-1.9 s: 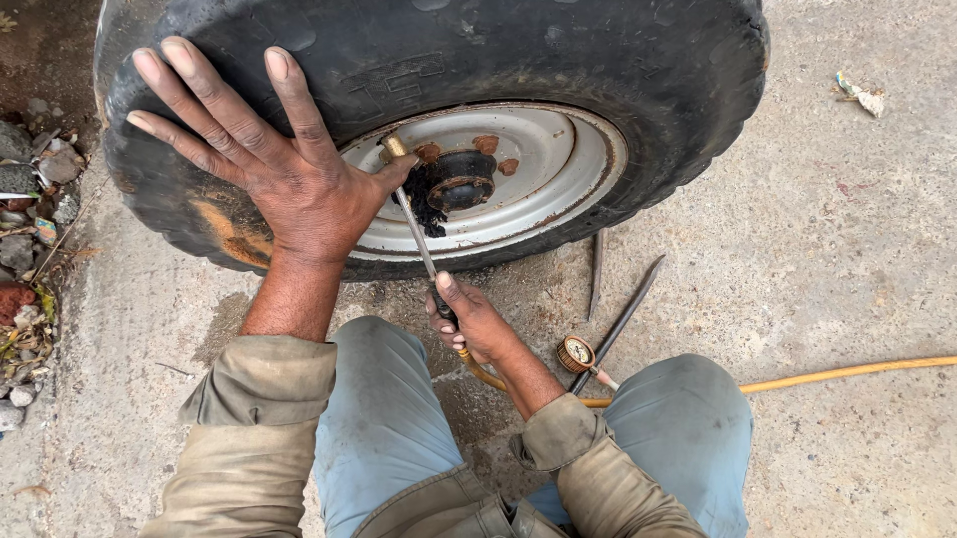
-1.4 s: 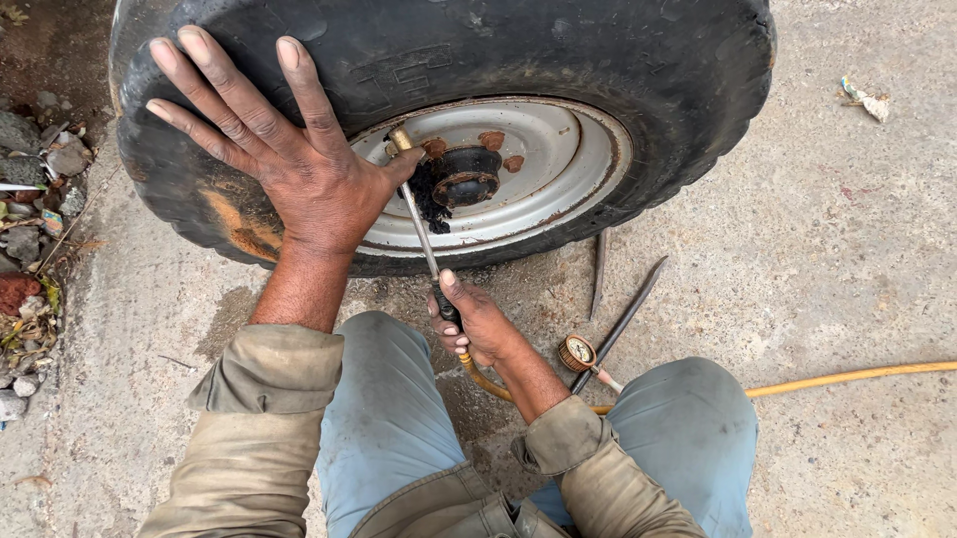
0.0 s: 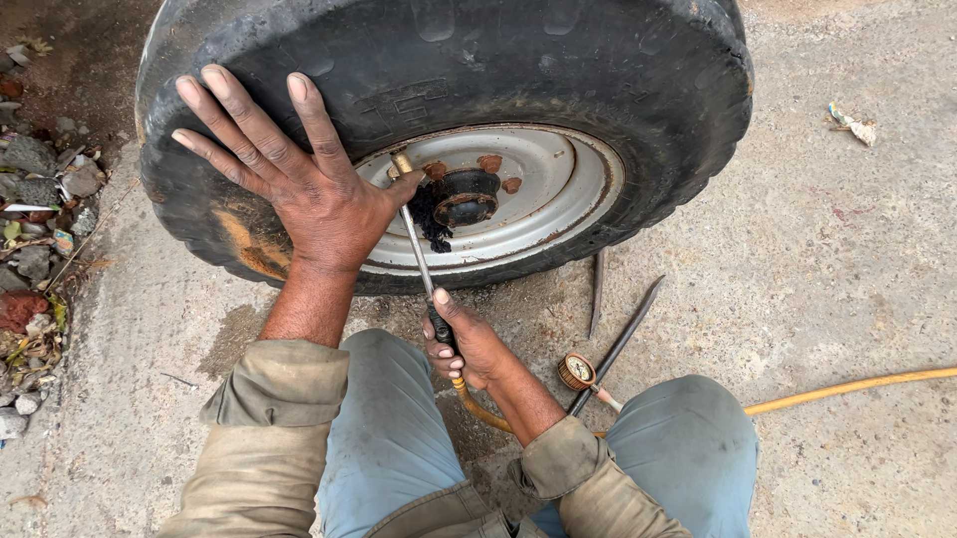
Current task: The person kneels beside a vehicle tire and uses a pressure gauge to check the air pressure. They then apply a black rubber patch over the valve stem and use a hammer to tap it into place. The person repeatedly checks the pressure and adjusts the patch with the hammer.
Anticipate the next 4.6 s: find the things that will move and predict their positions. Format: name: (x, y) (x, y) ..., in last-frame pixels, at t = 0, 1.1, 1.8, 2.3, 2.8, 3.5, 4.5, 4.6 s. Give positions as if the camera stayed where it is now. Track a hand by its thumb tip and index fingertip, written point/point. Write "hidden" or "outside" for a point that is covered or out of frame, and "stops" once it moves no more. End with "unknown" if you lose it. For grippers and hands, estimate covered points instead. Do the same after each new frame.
large black tire on silver rim: (452, 138) (441, 118) (451, 115) (445, 121) (449, 108) (449, 108) (462, 104) (467, 104)
air inflator wand with yellow hose: (426, 279) (422, 277) (423, 272) (430, 271) (443, 268) (472, 277) (449, 275) (447, 274)
black rag-like patch: (432, 221) (432, 221) (432, 221) (432, 221) (415, 214) (401, 214) stops
left hand: (405, 184)/(297, 114) (422, 176)/(285, 100) (416, 176)/(285, 103) (401, 181)/(273, 108) (407, 212)/(403, 205) (386, 180)/(390, 166) (378, 171)/(382, 159) (377, 173)/(383, 161)
right hand: (445, 291)/(433, 334) (439, 286)/(429, 333) (442, 284)/(433, 330) (450, 277)/(440, 322) (465, 278)/(452, 322) (491, 285)/(484, 328) (467, 283)/(466, 325) (465, 281)/(464, 322)

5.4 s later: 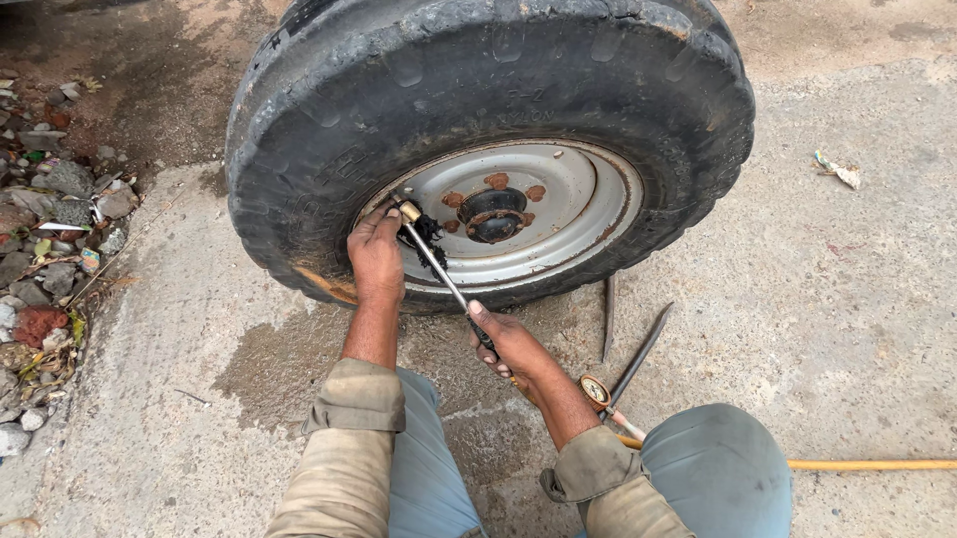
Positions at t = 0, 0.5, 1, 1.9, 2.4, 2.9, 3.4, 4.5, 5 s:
large black tire on silver rim: (487, 148) (498, 146) (494, 134) (485, 149) (478, 154) (449, 155) (429, 156) (447, 163) (441, 156)
air inflator wand with yellow hose: (458, 296) (452, 296) (445, 300) (424, 306) (426, 298) (431, 312) stops
black rag-like patch: (425, 241) (413, 259) stops
left hand: (393, 214)/(398, 203) (404, 223)/(361, 210) (425, 208)/(298, 179) (403, 219)/(289, 181) (394, 223)/(273, 189) (382, 229)/(248, 206) (370, 233)/(226, 218) stops
right hand: (474, 303)/(474, 344) (469, 306)/(469, 346) (465, 312)/(465, 352) (438, 318)/(434, 356) (439, 311)/(434, 348) (461, 332)/(445, 375) (474, 373)/(471, 404) stops

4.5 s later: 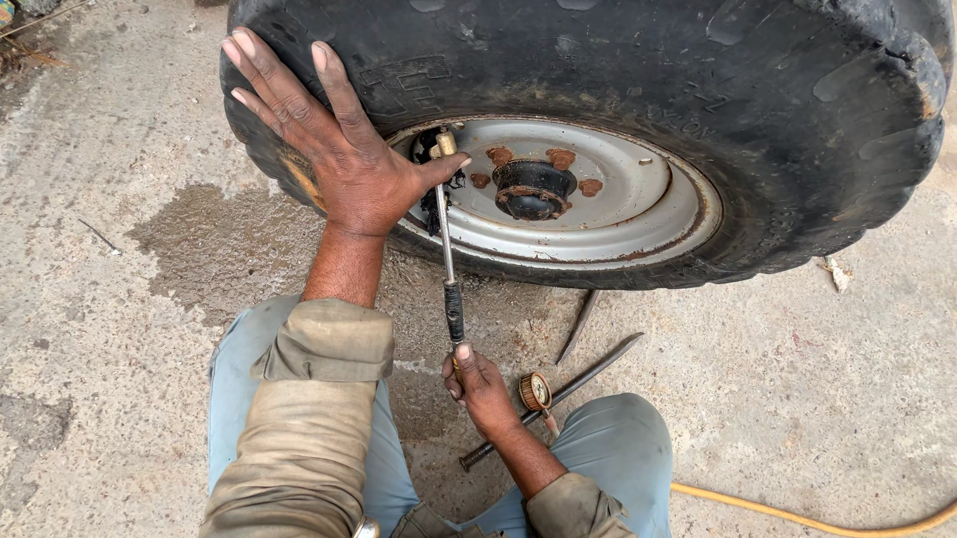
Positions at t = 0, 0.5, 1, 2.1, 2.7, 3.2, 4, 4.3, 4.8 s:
large black tire on silver rim: (565, 131) (565, 121) (565, 115) (583, 106) (584, 107) (584, 110) (586, 111) (584, 110) (572, 108)
left hand: (444, 163)/(324, 85) (449, 162)/(328, 82) (456, 162)/(337, 79) (468, 158)/(342, 72) (472, 162)/(349, 73) (473, 165)/(349, 76) (473, 162)/(345, 76) (470, 159)/(344, 74) (463, 160)/(344, 73)
right hand: (465, 349)/(447, 374) (464, 351)/(445, 377) (463, 351)/(444, 377) (465, 347)/(449, 375) (465, 346)/(450, 373) (465, 343)/(448, 369) (480, 342)/(465, 371) (475, 344)/(460, 376) (478, 305)/(453, 344)

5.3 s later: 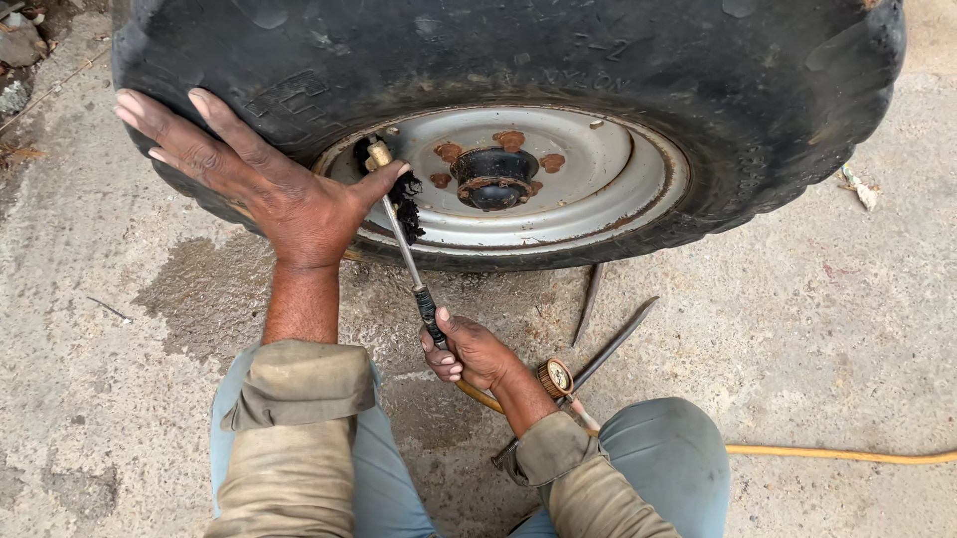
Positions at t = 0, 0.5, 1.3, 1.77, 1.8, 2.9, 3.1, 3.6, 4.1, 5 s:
large black tire on silver rim: (504, 123) (508, 121) (512, 121) (510, 121) (510, 120) (514, 97) (517, 95) (514, 94) (511, 98) (497, 114)

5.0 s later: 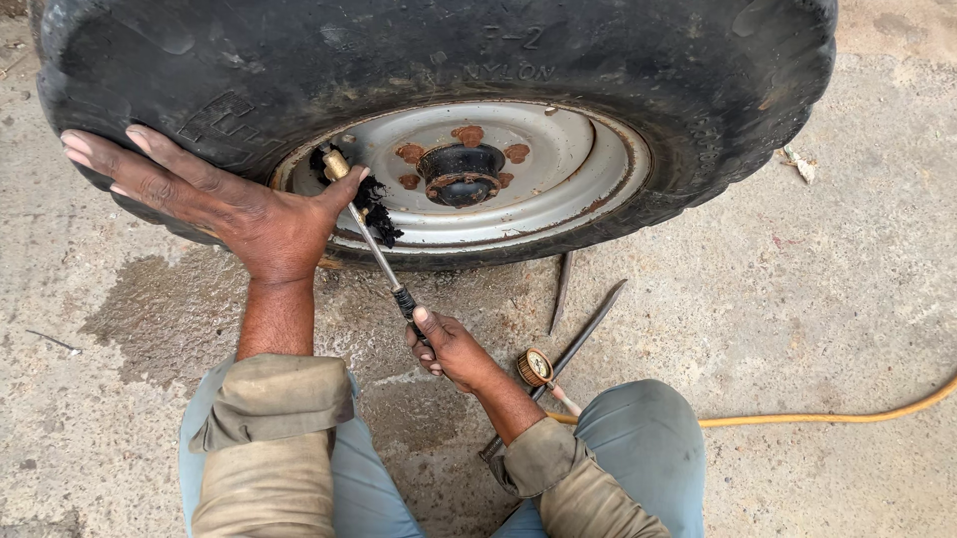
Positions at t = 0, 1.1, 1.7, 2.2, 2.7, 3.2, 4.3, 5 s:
large black tire on silver rim: (449, 120) (471, 107) (466, 102) (469, 94) (468, 92) (468, 93) (452, 169) (438, 159)
air inflator wand with yellow hose: (393, 279) (389, 277) (392, 277) (391, 276) (393, 277) (392, 275) (426, 317) (426, 317)
orange dial pressure gauge: (535, 368) (535, 368) (535, 368) (535, 368) (535, 368) (535, 368) (535, 368) (551, 339)
left hand: (342, 193)/(151, 158) (348, 179)/(147, 147) (354, 178)/(147, 148) (356, 178)/(149, 148) (358, 176)/(150, 148) (354, 177)/(150, 147) (316, 191)/(164, 177) (303, 192)/(144, 181)
right hand: (422, 311)/(414, 344) (417, 307)/(407, 340) (419, 306)/(410, 338) (419, 305)/(410, 338) (419, 305)/(410, 337) (419, 306)/(410, 340) (477, 339)/(489, 334) (544, 374)/(521, 346)

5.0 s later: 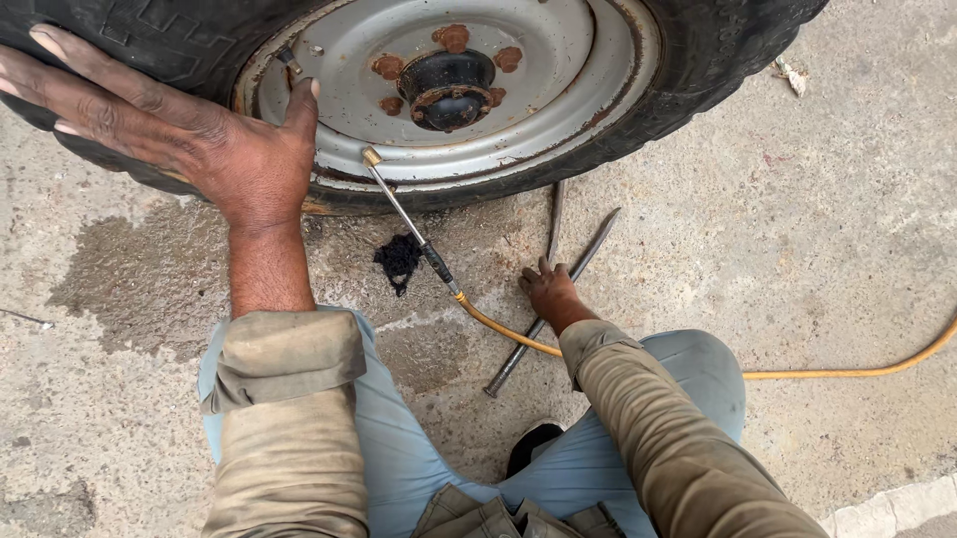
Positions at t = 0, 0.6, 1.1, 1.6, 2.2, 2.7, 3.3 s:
large black tire on silver rim: (434, 67) (404, 49) (407, 36) (405, 18) (405, 20) (396, 36) (408, 44)
orange dial pressure gauge: (552, 262) (571, 228) (606, 234) (467, 278) (463, 293) (461, 286) (440, 289)
left hand: (285, 114)/(110, 93) (282, 104)/(62, 97) (295, 119)/(81, 96) (296, 115)/(59, 88) (310, 102)/(65, 91) (292, 102)/(47, 104) (295, 106)/(64, 104)
right hand: (540, 302)/(515, 278) (565, 256)/(580, 199) (604, 207)/(603, 212) (491, 226)/(455, 254) (494, 241)/(453, 268) (491, 233)/(443, 265) (427, 255)/(404, 243)

